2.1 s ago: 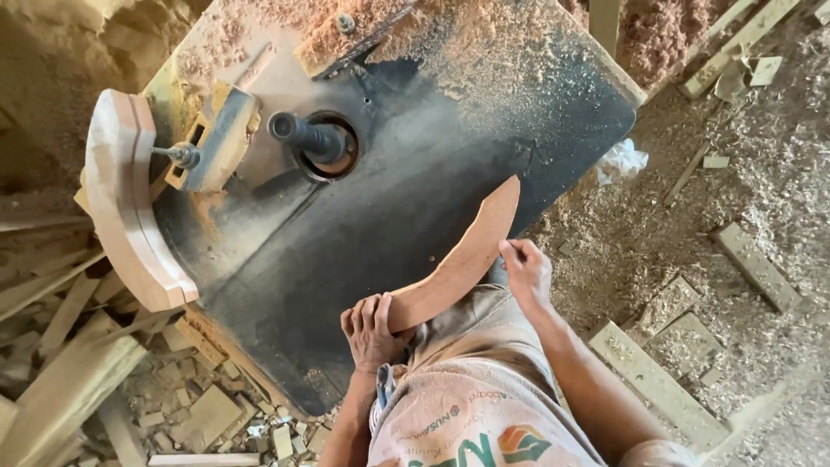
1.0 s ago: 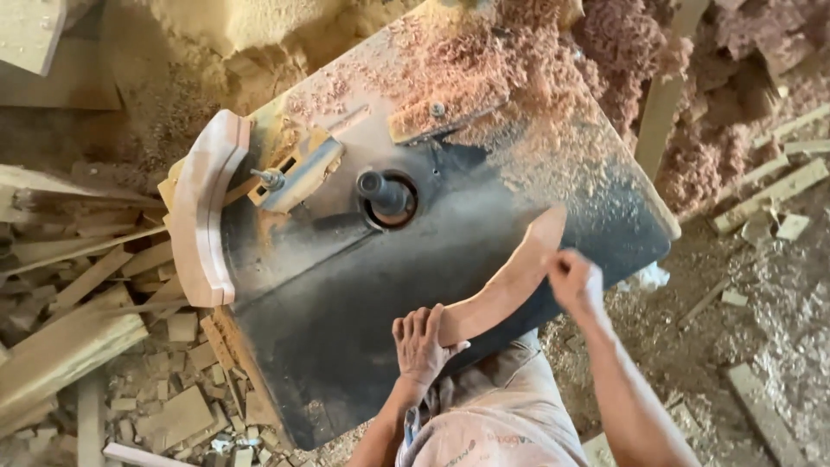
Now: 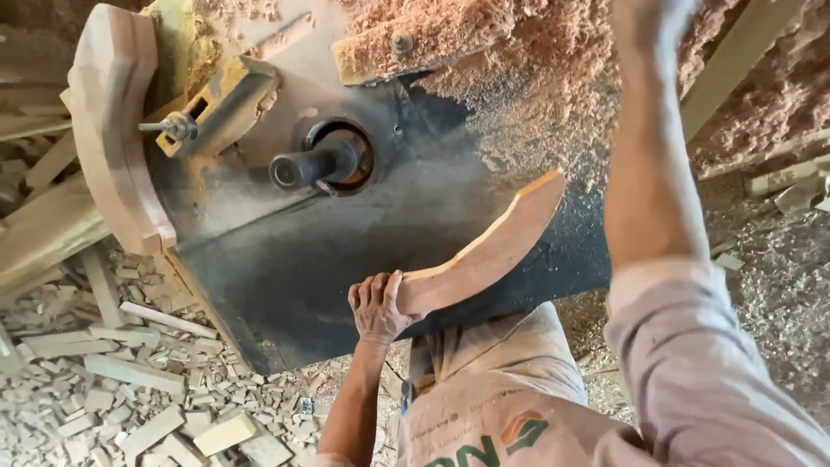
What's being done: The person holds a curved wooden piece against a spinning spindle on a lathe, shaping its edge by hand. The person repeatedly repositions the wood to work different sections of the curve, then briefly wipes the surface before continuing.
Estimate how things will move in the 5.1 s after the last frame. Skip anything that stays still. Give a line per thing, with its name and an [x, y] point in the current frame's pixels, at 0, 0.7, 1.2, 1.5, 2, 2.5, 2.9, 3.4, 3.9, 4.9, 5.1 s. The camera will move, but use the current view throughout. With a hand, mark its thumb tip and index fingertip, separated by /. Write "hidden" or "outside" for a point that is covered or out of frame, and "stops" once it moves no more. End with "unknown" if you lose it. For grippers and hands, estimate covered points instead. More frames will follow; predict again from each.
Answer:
curved wooden piece: [490, 261] [478, 284] [475, 282] [471, 279] [475, 283] [478, 282] [478, 280] [483, 279] [479, 276] [443, 273] [445, 282]
small dark scraper: hidden [616, 212] hidden hidden hidden [545, 222] [558, 192] [553, 211] [535, 229] [562, 197] [539, 166]
left hand: [416, 305]/[399, 271] [425, 327]/[392, 295] [424, 327]/[390, 291] [424, 327]/[391, 289] [420, 325]/[393, 290] [423, 324]/[394, 290] [428, 328]/[395, 291] [426, 325]/[395, 290] [427, 323]/[395, 288] [399, 331]/[427, 331] [399, 330]/[438, 354]
right hand: outside [584, 247]/[616, 242] [522, 288]/[523, 280] [495, 292]/[500, 273] [521, 263]/[524, 249] [532, 260]/[532, 248] [550, 238]/[556, 226] [544, 253]/[551, 241] [531, 266]/[536, 256] [567, 242]/[577, 231] [539, 207]/[549, 192]

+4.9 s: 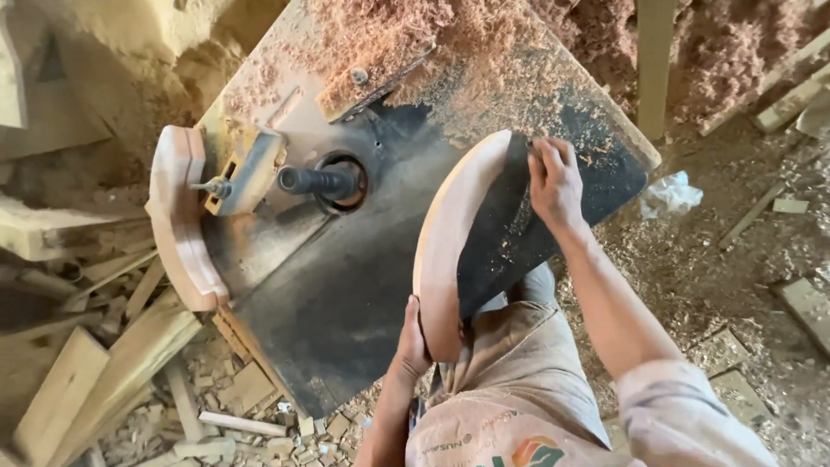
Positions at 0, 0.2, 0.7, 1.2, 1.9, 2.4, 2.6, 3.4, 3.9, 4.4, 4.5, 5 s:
curved wooden piece: [445, 233] [445, 235] [437, 238] [402, 233] [398, 238] [397, 249] [384, 227] [354, 204] [350, 204] stops
small dark scraper: [533, 144] [503, 126] [521, 101] [540, 75] [532, 68] stops
left hand: [417, 294]/[449, 298] [415, 290]/[460, 309] [416, 292]/[444, 303] [353, 316]/[355, 321] [439, 283]/[417, 269] [387, 303]/[340, 303] [374, 284]/[329, 282] [342, 258]/[296, 255] [338, 256]/[292, 253] stops
right hand: [531, 155]/[535, 143] [496, 135]/[500, 121] [471, 197]/[453, 187] [538, 85]/[522, 81] [473, 203]/[451, 172] [489, 229]/[480, 198] [472, 208]/[467, 178] [430, 187]/[429, 167] [422, 189]/[423, 166] stops

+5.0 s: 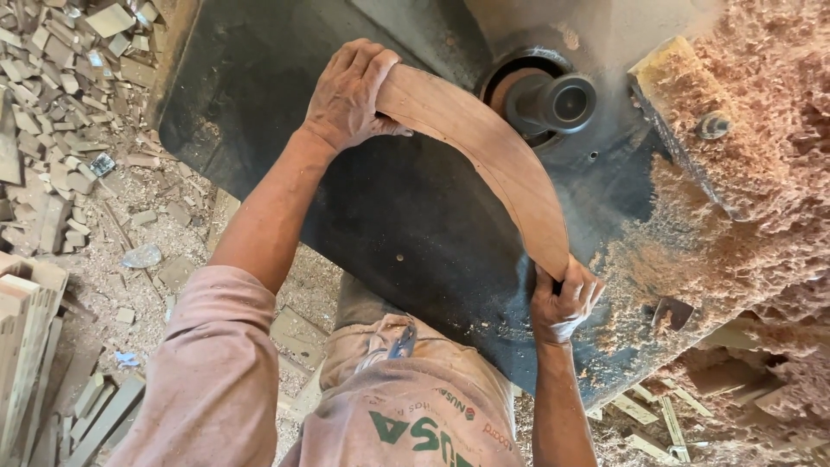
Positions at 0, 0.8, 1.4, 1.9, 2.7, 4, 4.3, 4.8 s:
curved wooden piece: [499, 154] [493, 149] [488, 143] [483, 138] [466, 125] [505, 158] [503, 155] [502, 151]
left hand: [410, 131]/[393, 61] [406, 126]/[383, 55] [399, 121]/[377, 51] [397, 117]/[369, 49] [369, 112]/[342, 38] [419, 136]/[404, 68] [415, 134]/[404, 64] [420, 132]/[404, 59]
right hand: [543, 265]/[570, 257] [540, 257]/[567, 250] [540, 249]/[564, 245] [539, 243]/[562, 238] [527, 229]/[552, 222] [554, 272]/[574, 267] stops

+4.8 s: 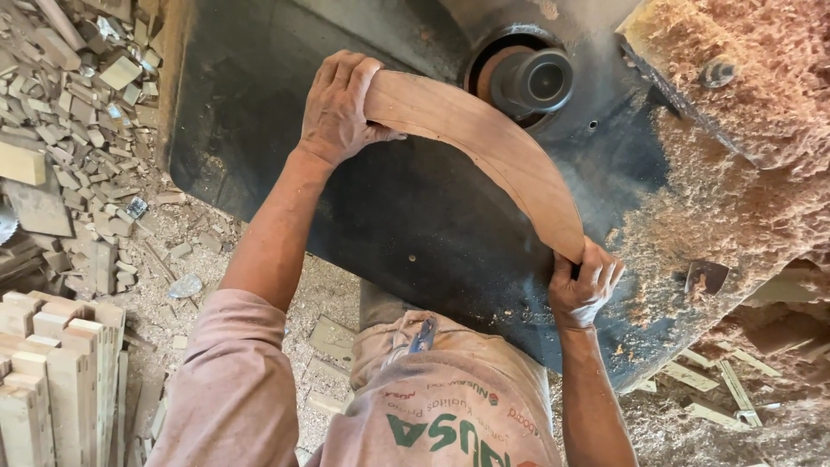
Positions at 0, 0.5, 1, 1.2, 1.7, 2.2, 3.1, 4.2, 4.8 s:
curved wooden piece: [490, 139] [484, 132] [481, 131] [480, 131] [477, 127] [471, 123] [461, 119] [453, 113] [448, 112]
left hand: [407, 133]/[376, 65] [398, 126]/[369, 64] [399, 125]/[363, 63] [399, 127]/[362, 63] [394, 122]/[355, 61] [392, 120]/[350, 59] [381, 117]/[338, 57] [372, 114]/[327, 55] [365, 122]/[319, 55]
right hand: [562, 248]/[585, 241] [561, 245]/[584, 235] [559, 242]/[581, 230] [558, 240]/[582, 230] [557, 231]/[579, 223] [556, 227]/[577, 217] [550, 221]/[572, 212] [545, 214]/[565, 203] [537, 212]/[562, 199]

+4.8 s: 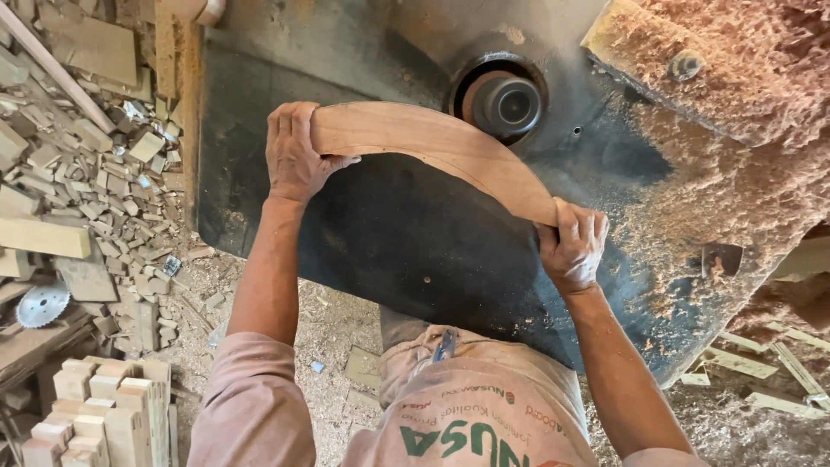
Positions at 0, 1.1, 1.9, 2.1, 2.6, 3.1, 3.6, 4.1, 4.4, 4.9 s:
curved wooden piece: [436, 139] [424, 133] [408, 137] [445, 166] [495, 177] [490, 163] [490, 161] [485, 158] [483, 157] [488, 165]
left hand: [363, 160]/[314, 109] [353, 157]/[303, 109] [326, 162]/[287, 120] [364, 180]/[328, 136] [412, 183]/[387, 129] [410, 166]/[379, 114] [408, 163]/[378, 112] [407, 163]/[374, 111] [410, 159]/[368, 109] [403, 171]/[376, 116]
right hand: [535, 217]/[557, 202] [525, 210]/[546, 191] [512, 207]/[532, 188] [541, 245]/[562, 230] [573, 267]/[600, 257] [569, 256]/[597, 242] [568, 252]/[596, 241] [566, 250]/[593, 235] [572, 246]/[594, 236] [574, 257]/[596, 244]

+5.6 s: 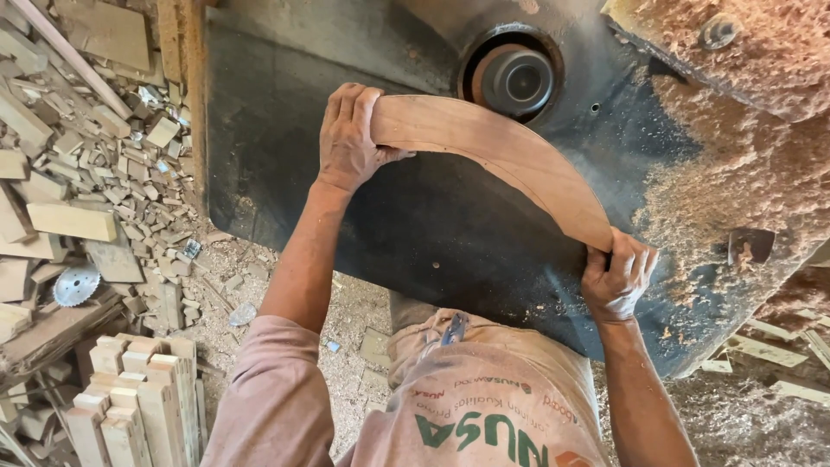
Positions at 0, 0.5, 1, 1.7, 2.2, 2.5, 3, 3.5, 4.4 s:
curved wooden piece: [501, 144] [499, 143] [494, 141] [490, 139] [486, 137] [484, 136] [480, 134] [474, 134] [463, 135]
left hand: [420, 146]/[376, 94] [419, 145]/[375, 93] [416, 147]/[369, 93] [412, 145]/[364, 94] [406, 143]/[359, 94] [406, 144]/[357, 94] [400, 143]/[351, 95] [393, 149]/[347, 98] [382, 153]/[335, 102]
right hand: [596, 241]/[614, 229] [598, 237]/[613, 227] [594, 233]/[610, 222] [592, 228]/[608, 218] [590, 223]/[606, 216] [588, 223]/[604, 213] [586, 220]/[602, 210] [575, 220]/[596, 205] [573, 214]/[586, 203]

